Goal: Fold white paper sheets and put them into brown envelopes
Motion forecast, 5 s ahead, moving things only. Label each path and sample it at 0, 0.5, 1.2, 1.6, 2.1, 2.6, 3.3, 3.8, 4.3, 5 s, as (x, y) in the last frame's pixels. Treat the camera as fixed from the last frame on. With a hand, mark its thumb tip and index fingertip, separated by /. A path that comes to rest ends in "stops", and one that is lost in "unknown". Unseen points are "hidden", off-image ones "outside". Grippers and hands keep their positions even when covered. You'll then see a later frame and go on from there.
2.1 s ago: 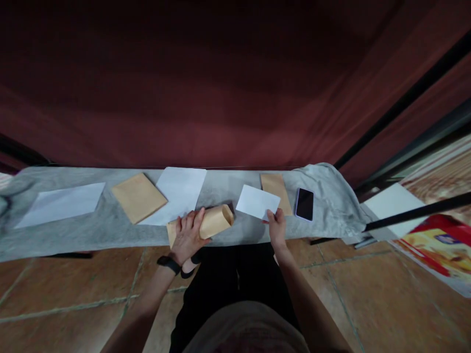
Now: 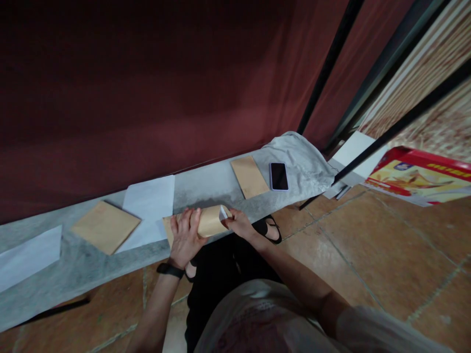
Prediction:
brown envelope: (197, 224) (208, 199) (207, 197) (204, 198) stops
left hand: (207, 233)/(199, 209) (210, 223)/(210, 220) (213, 219)/(208, 219) (204, 220)/(199, 215) (213, 199)/(212, 190) (216, 196)/(215, 185) (213, 230)/(216, 219) stops
right hand: (224, 222)/(223, 216) (223, 217)/(223, 214) (226, 211)/(226, 211) (229, 210)/(224, 207) (223, 215)/(217, 214) (221, 215)/(216, 214) (223, 215)/(216, 214) (207, 202)/(201, 195) (200, 188)/(202, 175) (207, 206)/(205, 194)

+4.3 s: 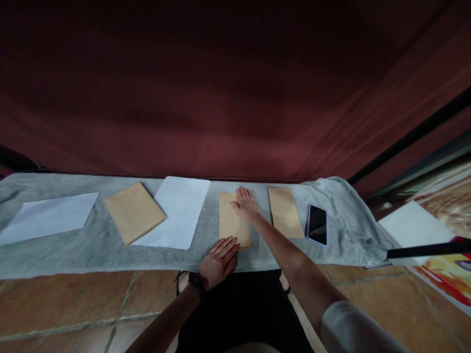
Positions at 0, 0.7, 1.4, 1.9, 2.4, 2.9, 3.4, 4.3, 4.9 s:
left hand: (233, 260)/(241, 247) (234, 260)/(241, 248) (242, 213)/(241, 201) (244, 223)/(248, 212) (232, 248)/(236, 242) (237, 257)/(242, 241) (244, 249)/(243, 231) (247, 225)/(249, 212) (240, 271)/(236, 246)
right hand: (232, 204)/(238, 191) (235, 227)/(236, 213) (244, 257)/(237, 244) (246, 250)/(240, 246) (248, 244)/(244, 242) (240, 262)/(237, 247) (239, 262)/(239, 247) (239, 261)/(237, 245) (246, 260)/(246, 244)

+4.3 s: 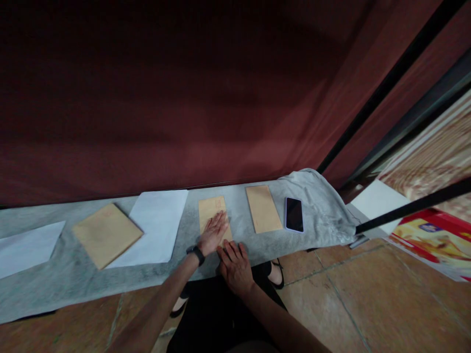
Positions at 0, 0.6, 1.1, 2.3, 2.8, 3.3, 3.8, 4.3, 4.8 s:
brown envelope: (215, 220) (214, 223) (215, 224) hidden (226, 222) (229, 221) (229, 220) stops
left hand: (226, 227)/(228, 214) (223, 274)/(217, 250) (219, 269)/(218, 250) unknown
right hand: (220, 264)/(217, 249) (227, 262)/(227, 246) (220, 266)/(221, 248) unknown

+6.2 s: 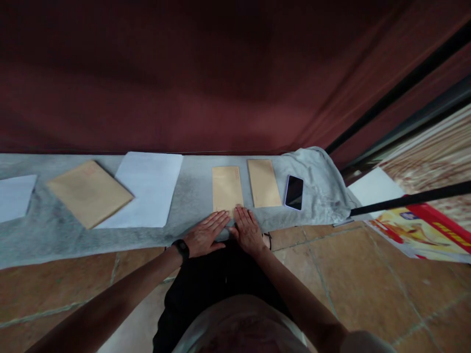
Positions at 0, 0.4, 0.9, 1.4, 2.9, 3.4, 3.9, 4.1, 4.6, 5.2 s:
brown envelope: (227, 191) (228, 192) (229, 191) (233, 188) (263, 182) stops
left hand: (226, 245)/(230, 220) (220, 242)/(222, 221) (219, 220)/(228, 213) (232, 223)/(236, 216) unknown
right hand: (230, 229)/(234, 211) (237, 228)/(241, 212) (242, 210)/(239, 209) unknown

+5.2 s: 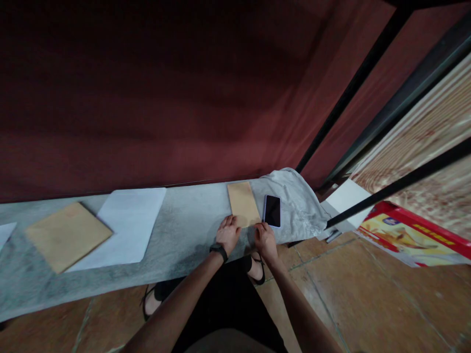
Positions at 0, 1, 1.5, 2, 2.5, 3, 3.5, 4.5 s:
white paper sheet: (127, 227) (125, 226) (123, 228) (183, 230) (194, 228) (195, 225) (196, 225) (200, 228)
left hand: (239, 228)/(239, 218) (145, 254)/(143, 251) (125, 248)/(127, 253) (208, 247)/(212, 241) (171, 241)/(175, 231) (154, 244)/(162, 232) (195, 245)/(194, 230) (191, 206)/(188, 196)
right hand: (258, 231)/(253, 228) (230, 251)/(223, 239) (230, 251)/(223, 239) unknown

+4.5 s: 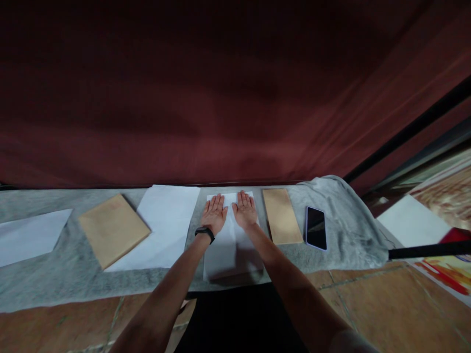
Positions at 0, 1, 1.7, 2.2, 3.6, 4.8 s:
white paper sheet: (232, 233) (233, 234) (231, 244) (229, 241) (237, 221) (231, 233)
left hand: (226, 210)/(223, 197) (220, 278)/(216, 254) (209, 293)/(218, 281) (209, 277)/(209, 262) (202, 247)/(202, 238) (233, 245)/(231, 229)
right hand: (234, 205)/(238, 195) (252, 267)/(254, 246) (272, 273)/(262, 260) (262, 255)/(256, 252) (274, 216)/(271, 211) (239, 249)/(239, 233)

